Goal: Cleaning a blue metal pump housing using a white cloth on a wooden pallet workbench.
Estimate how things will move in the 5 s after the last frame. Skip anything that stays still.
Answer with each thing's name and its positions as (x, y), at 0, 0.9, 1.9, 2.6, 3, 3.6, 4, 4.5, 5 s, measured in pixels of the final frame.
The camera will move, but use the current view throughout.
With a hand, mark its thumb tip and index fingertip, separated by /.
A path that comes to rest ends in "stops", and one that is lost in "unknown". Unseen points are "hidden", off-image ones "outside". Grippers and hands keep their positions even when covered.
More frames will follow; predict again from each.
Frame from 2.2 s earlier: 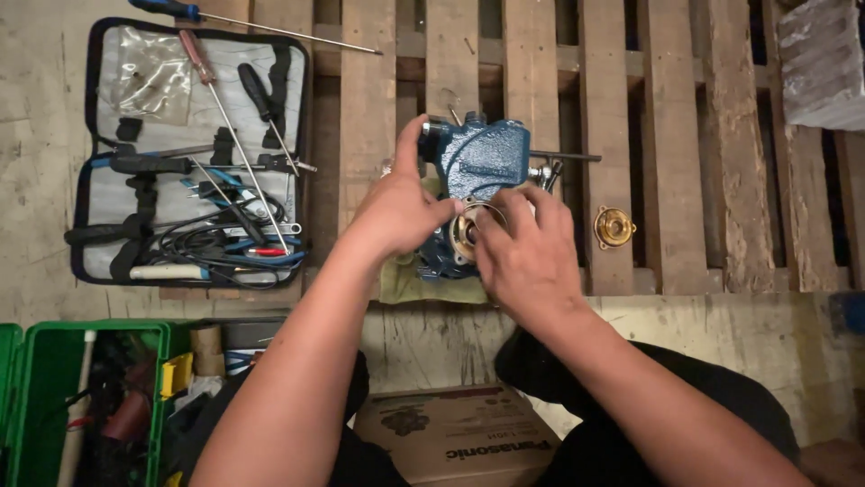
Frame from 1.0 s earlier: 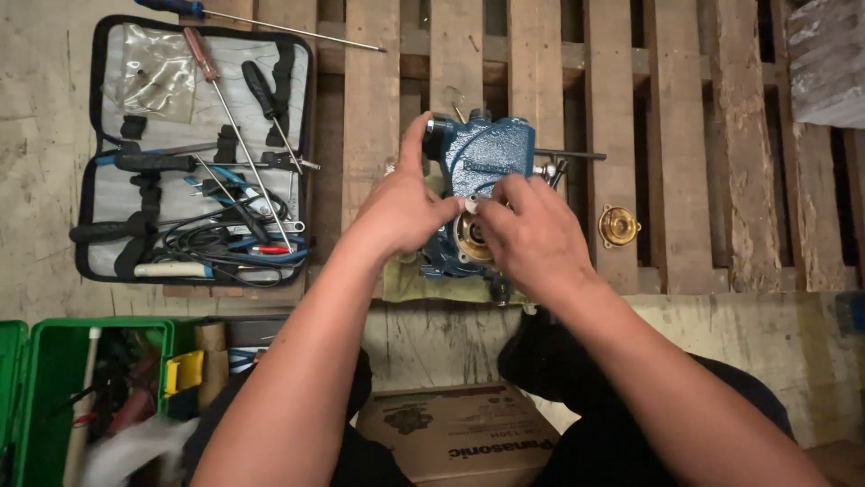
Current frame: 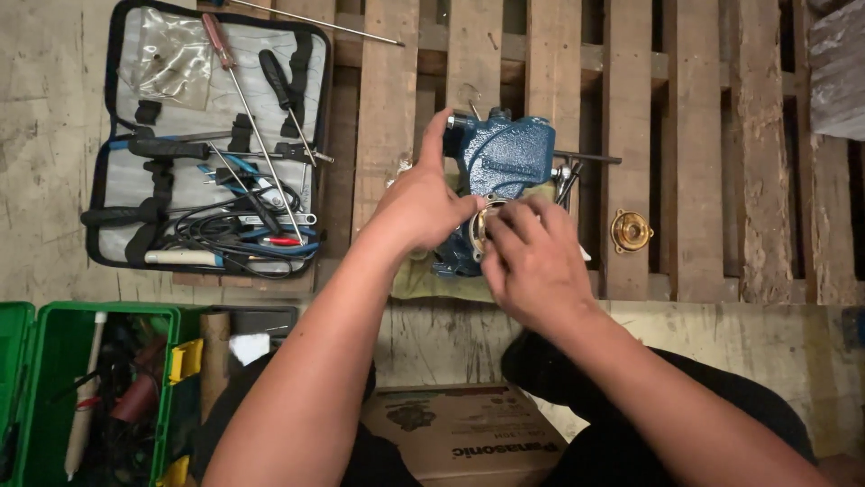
right hand: (488, 238)/(486, 221) (497, 258)/(476, 232) (513, 236)/(498, 215) (493, 265)/(479, 210) (514, 243)/(504, 188) (515, 236)/(505, 209) (494, 270)/(474, 237) (500, 251)/(488, 219) (512, 241)/(501, 209)

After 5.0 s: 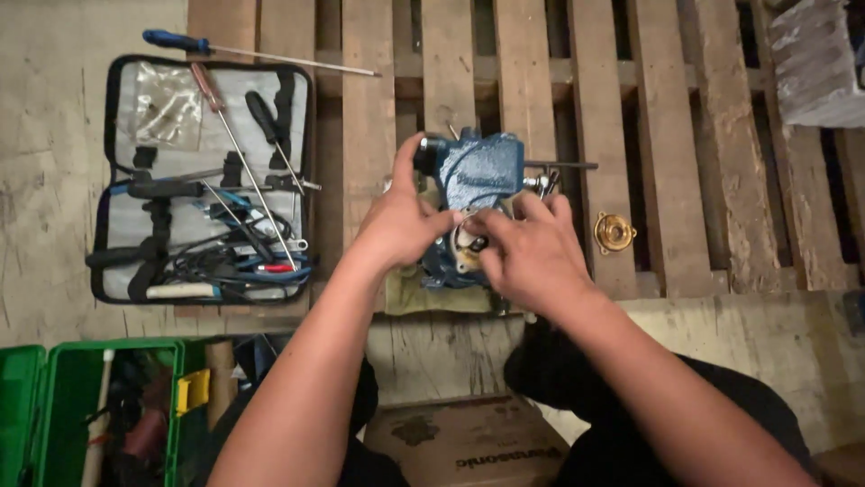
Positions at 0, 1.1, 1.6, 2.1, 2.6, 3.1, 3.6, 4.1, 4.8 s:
small off-white cleaning scrap: (470, 225) hidden (476, 219) (481, 224) (487, 228) (474, 225) hidden hidden hidden
right hand: (490, 250)/(477, 221) (494, 248)/(478, 219) (473, 247)/(464, 237) (520, 216)/(512, 210) (496, 238)/(492, 229) (489, 234)/(487, 229) (487, 232)/(490, 235) (501, 256)/(467, 236) (509, 254)/(475, 242)

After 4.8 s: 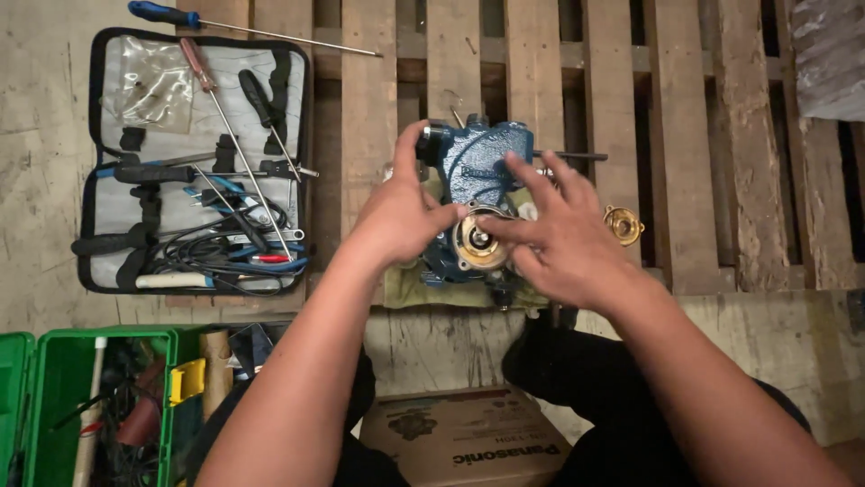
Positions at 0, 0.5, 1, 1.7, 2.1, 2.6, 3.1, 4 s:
right hand: (514, 249)/(479, 236) (518, 253)/(471, 227) (520, 263)/(486, 232) (473, 285)/(490, 238) (472, 283)/(494, 229) (473, 293)/(496, 241) (477, 283)/(493, 228) (476, 288)/(497, 228)

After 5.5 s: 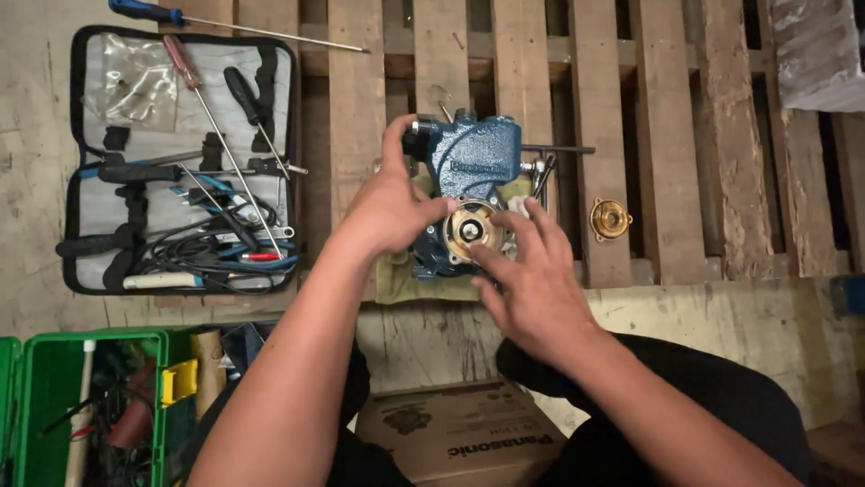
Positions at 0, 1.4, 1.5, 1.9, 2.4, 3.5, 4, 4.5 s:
left hand: (453, 211)/(412, 125) (435, 191)/(424, 107) (444, 196)/(429, 104) (451, 191)/(418, 105) (455, 181)/(422, 102) (451, 182)/(417, 104) (448, 185)/(416, 112) (444, 186)/(412, 111)
right hand: (475, 283)/(472, 253) (459, 280)/(439, 242) (464, 282)/(450, 253) (455, 285)/(438, 244) (461, 285)/(446, 247) (469, 283)/(443, 245) (477, 256)/(472, 247) (455, 279)/(437, 242)

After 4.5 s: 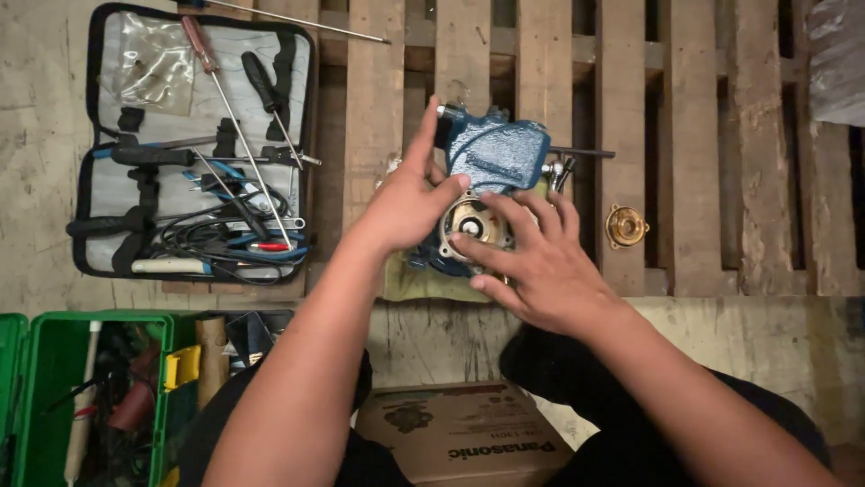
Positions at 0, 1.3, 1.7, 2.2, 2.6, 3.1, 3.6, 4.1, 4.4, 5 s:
small off-white cleaning scrap: (457, 241) (472, 244) (519, 227) (523, 202) (486, 207) (481, 233) (463, 237) hidden hidden hidden
left hand: (464, 184)/(434, 104) (467, 177)/(436, 97) (461, 189)/(425, 112) (448, 217)/(452, 202) (475, 214)/(485, 206) (459, 268)/(437, 195) (458, 266)/(441, 207) (460, 269)/(444, 208) (460, 270)/(444, 211) (463, 271)/(448, 215)
right hand: (470, 280)/(453, 241) (496, 281)/(474, 247) (558, 227)/(549, 219) (547, 227)/(551, 226) (494, 224)/(507, 207) (490, 242)/(492, 230) (464, 236)/(476, 229) (481, 243)/(485, 225) (479, 242)/(504, 231) (478, 243)/(505, 244)

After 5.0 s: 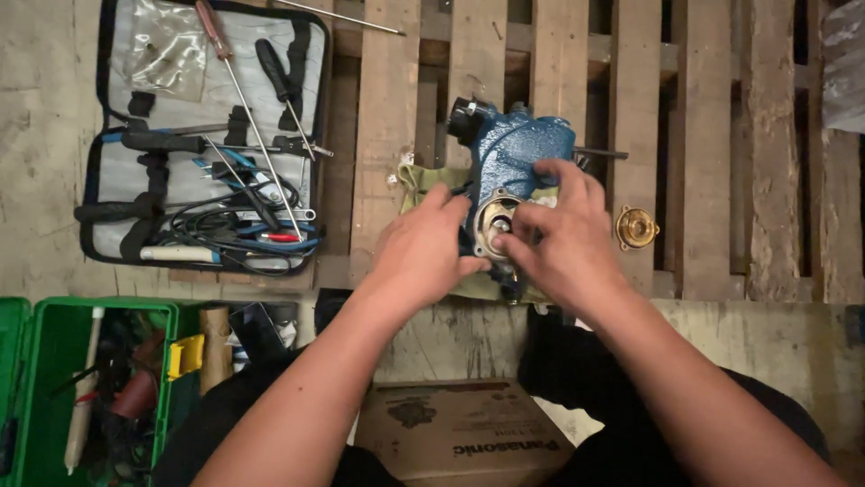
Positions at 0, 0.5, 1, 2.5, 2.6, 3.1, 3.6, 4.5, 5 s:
right hand: (494, 239)/(522, 241) (492, 239)/(518, 242) (490, 239)/(516, 241) (494, 245)/(534, 206) (487, 238)/(525, 209) (496, 252)/(530, 217) (482, 240)/(520, 212) (495, 245)/(526, 206) (513, 250)/(551, 202)

